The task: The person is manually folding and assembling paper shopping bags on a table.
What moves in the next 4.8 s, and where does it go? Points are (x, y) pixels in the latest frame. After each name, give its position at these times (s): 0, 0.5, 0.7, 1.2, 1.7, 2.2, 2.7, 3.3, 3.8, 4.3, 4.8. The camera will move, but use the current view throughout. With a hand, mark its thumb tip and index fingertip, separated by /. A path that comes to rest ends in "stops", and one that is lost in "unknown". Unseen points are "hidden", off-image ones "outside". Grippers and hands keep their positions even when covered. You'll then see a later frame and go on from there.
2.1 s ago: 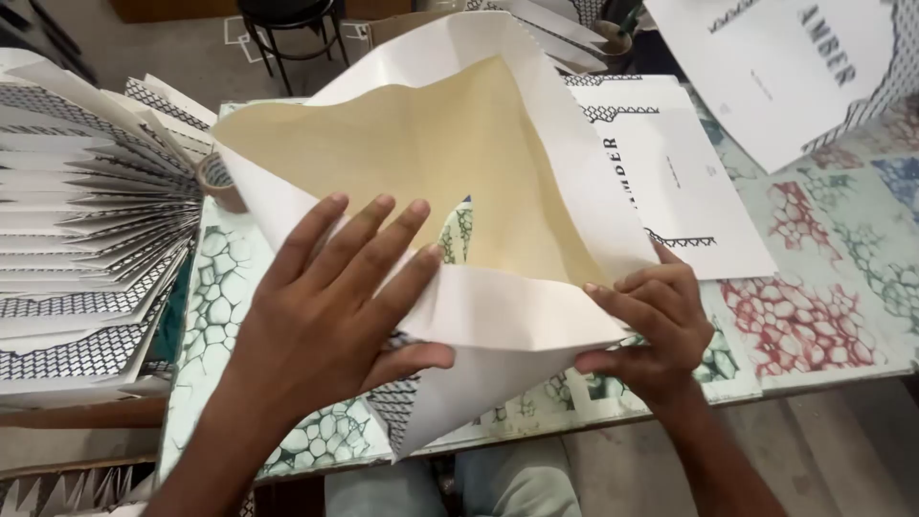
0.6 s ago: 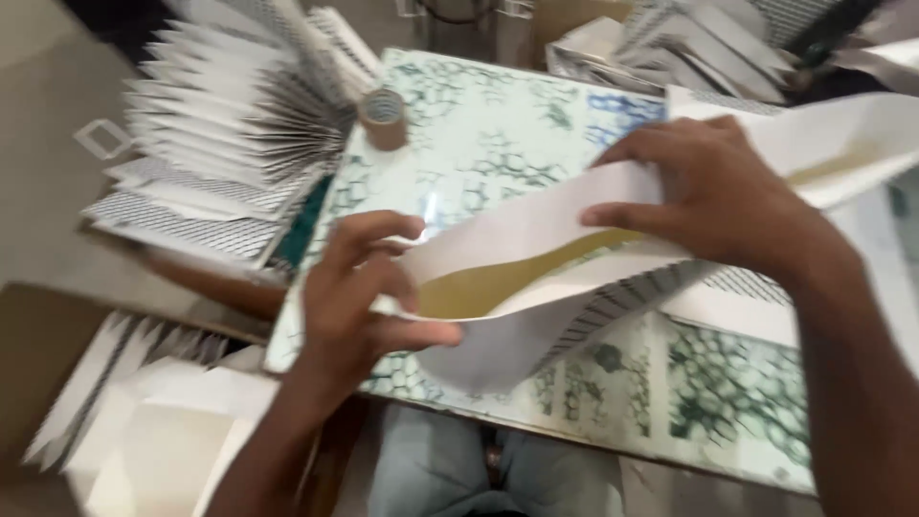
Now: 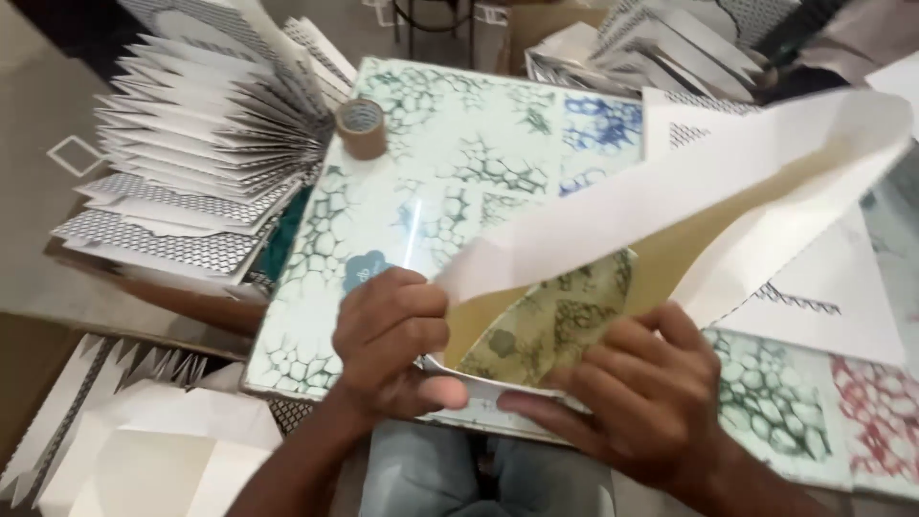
white AMBER paper bag with black lattice print: (632, 266) (679, 287) (653, 279) (527, 245) (495, 299) (505, 387) (489, 401) (488, 396) (491, 404) (495, 391) (475, 361)
left hand: (489, 400)/(437, 335) (493, 490)/(453, 423) (475, 455)/(430, 412) (305, 201)/(279, 190) (447, 175)/(382, 167) (430, 267)/(402, 265) (408, 276)/(395, 248) (409, 272)/(385, 242) (428, 300)/(410, 259) (410, 336)/(378, 295) (429, 360)/(360, 299)
right hand: (521, 404)/(565, 393) (566, 437)/(606, 383) (597, 354)/(637, 219) (657, 244)/(713, 182) (682, 228)/(738, 216) (600, 269)/(611, 272) (578, 289)/(599, 258) (571, 284)/(594, 253) (572, 289)/(591, 264) (519, 271)/(520, 265) (425, 241)/(440, 260)

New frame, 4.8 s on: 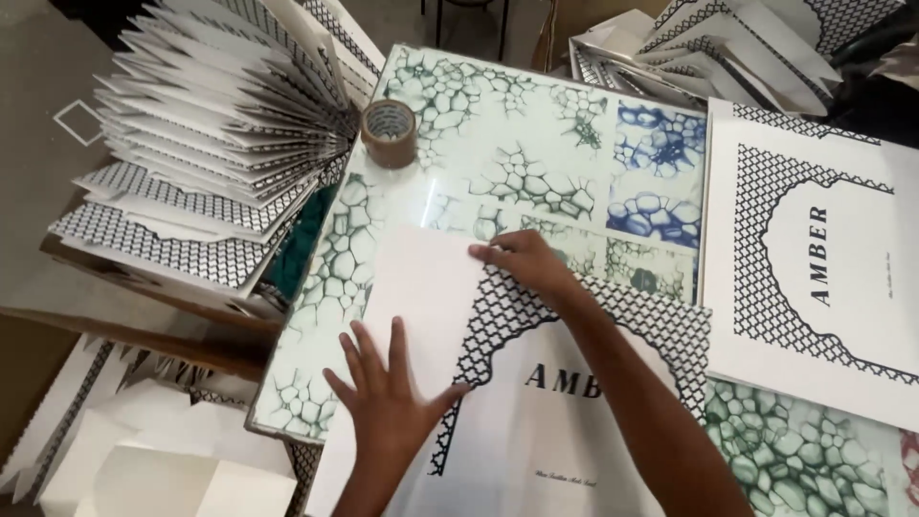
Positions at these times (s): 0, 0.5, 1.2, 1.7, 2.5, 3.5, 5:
white AMBER paper bag with black lattice print: (517, 395) (576, 428) (573, 391) (529, 384) (521, 375) (507, 388) (533, 386)
left hand: (466, 389)/(392, 317) (468, 384)/(449, 330) (425, 316)/(397, 292) (412, 316)/(398, 284) (419, 313)/(415, 276) (433, 288)/(434, 241) (414, 378)/(398, 355)
right hand: (467, 255)/(481, 273) (476, 225)/(484, 251) (569, 267)/(610, 222) (635, 344)/(701, 312) (641, 329)/(682, 304) (623, 303)/(655, 270) (643, 423)/(686, 381)

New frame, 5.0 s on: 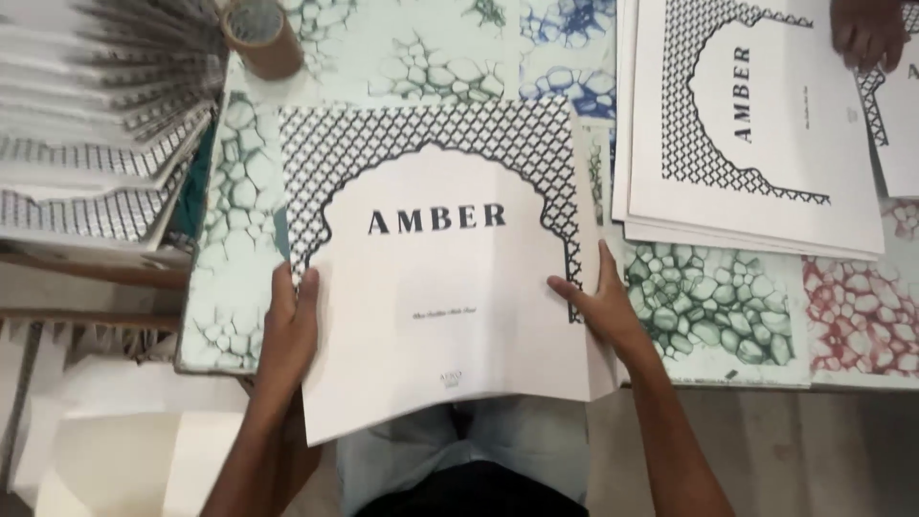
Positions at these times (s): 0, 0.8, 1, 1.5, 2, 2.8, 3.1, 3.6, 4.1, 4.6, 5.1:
white AMBER paper bag with black lattice print: (445, 266) (447, 254) (447, 261) (444, 263) (443, 261) (414, 209) (444, 230) (439, 245) (452, 254) (443, 256) (450, 244)
left hand: (315, 271)/(303, 255) (361, 266)/(332, 233) (375, 269)/(359, 229) (374, 192)/(357, 142) (376, 189)/(359, 139) (359, 352)/(321, 314) (453, 320)/(418, 274) (451, 344)/(396, 292) (374, 329)/(298, 276) (311, 235)/(346, 251) (358, 177)/(396, 184)
right hand: (552, 284)/(602, 244) (538, 284)/(549, 243) (514, 232)/(535, 204) (481, 197)/(505, 146) (481, 202)/(501, 149) (535, 245)/(556, 208) (524, 360)/(566, 333) (433, 252)/(450, 164) (434, 301)/(440, 197) (429, 276)/(441, 173) (430, 261)/(444, 163)

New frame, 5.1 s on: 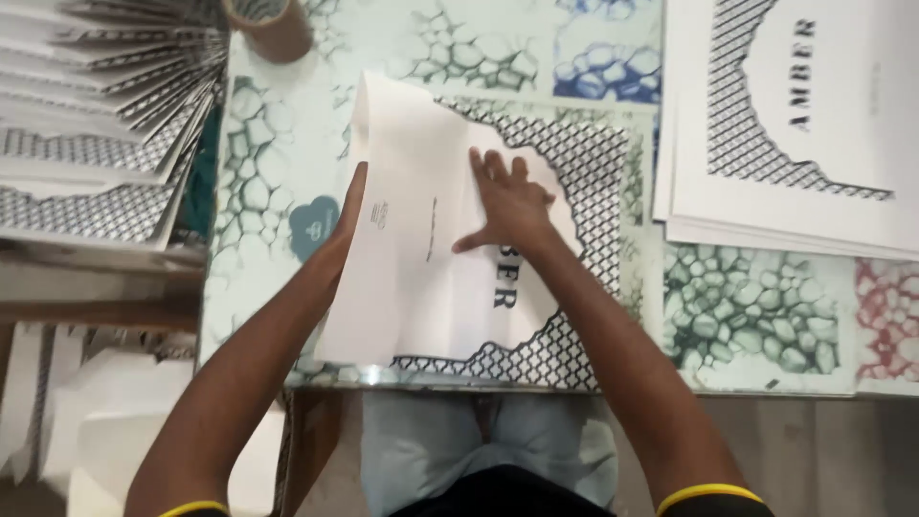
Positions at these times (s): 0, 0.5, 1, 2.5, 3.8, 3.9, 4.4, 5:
white AMBER paper bag with black lattice print: (481, 241) (485, 249) (485, 252) (516, 362) (505, 350) (509, 352) (518, 358) (521, 352)
left hand: (384, 167)/(425, 174) (416, 163)/(447, 172) (393, 234)/(414, 243) (437, 202)/(438, 125) (475, 213)/(487, 193) (476, 216)/(489, 195) (495, 238)/(513, 208) (486, 235)/(493, 226)
right hand: (459, 259)/(478, 150) (462, 256)/(478, 173) (444, 335)/(470, 223) (523, 225)/(508, 219) (531, 217)/(520, 201) (535, 218)/(526, 204) (535, 215)/(514, 218) (542, 218)/(514, 218)

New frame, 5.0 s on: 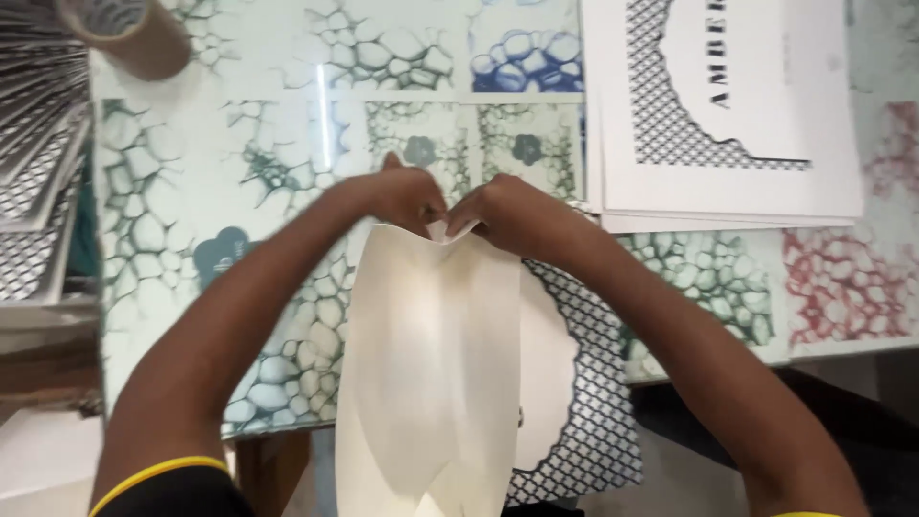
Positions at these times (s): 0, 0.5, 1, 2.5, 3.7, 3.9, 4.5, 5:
white AMBER paper bag with black lattice print: (474, 373) (488, 372) (487, 370) (514, 369) (502, 362) (502, 358) (495, 351) (492, 341)
left hand: (427, 242)/(433, 229) (453, 250)/(468, 193) (419, 251)/(441, 235) (400, 189)/(417, 216) (448, 300)/(463, 239) (457, 285)/(458, 241) (457, 276)/(484, 229) (460, 267)/(479, 213)
right hand: (480, 228)/(448, 233) (488, 226)/(468, 228) (490, 223)/(472, 214) (495, 228)/(496, 211) (504, 216)/(513, 211) (503, 215)/(509, 209) (495, 207)/(501, 201) (491, 205)/(498, 201)

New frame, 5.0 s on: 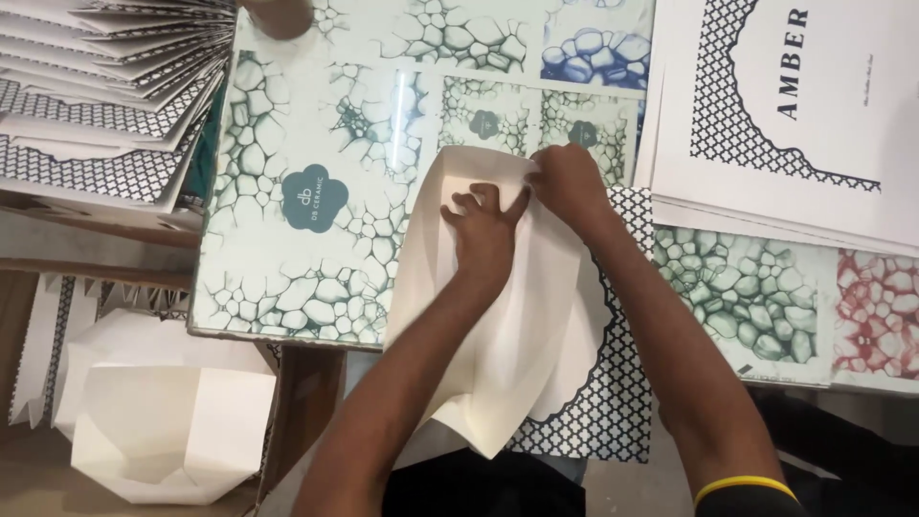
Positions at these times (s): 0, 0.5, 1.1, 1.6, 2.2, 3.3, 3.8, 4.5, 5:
white AMBER paper bag with black lattice print: (517, 304) (511, 302) (512, 272) (489, 231) (501, 225) (505, 222) (518, 213) (504, 229) (516, 234)
left hand: (496, 233)/(520, 185) (482, 235)/(505, 188) (517, 226)/(494, 170) (458, 404)/(469, 326) (464, 345)/(462, 342) (436, 339)/(424, 312) (463, 338)/(470, 326) (448, 371)/(466, 326) (452, 386)/(473, 342)
right hand: (532, 179)/(538, 176) (528, 175)/(532, 169) (538, 187)/(557, 132) (550, 209)/(533, 216) (469, 348)/(479, 322) (492, 353)/(485, 340) (493, 347)/(490, 331) (500, 377)/(485, 366) (503, 383)/(506, 391)

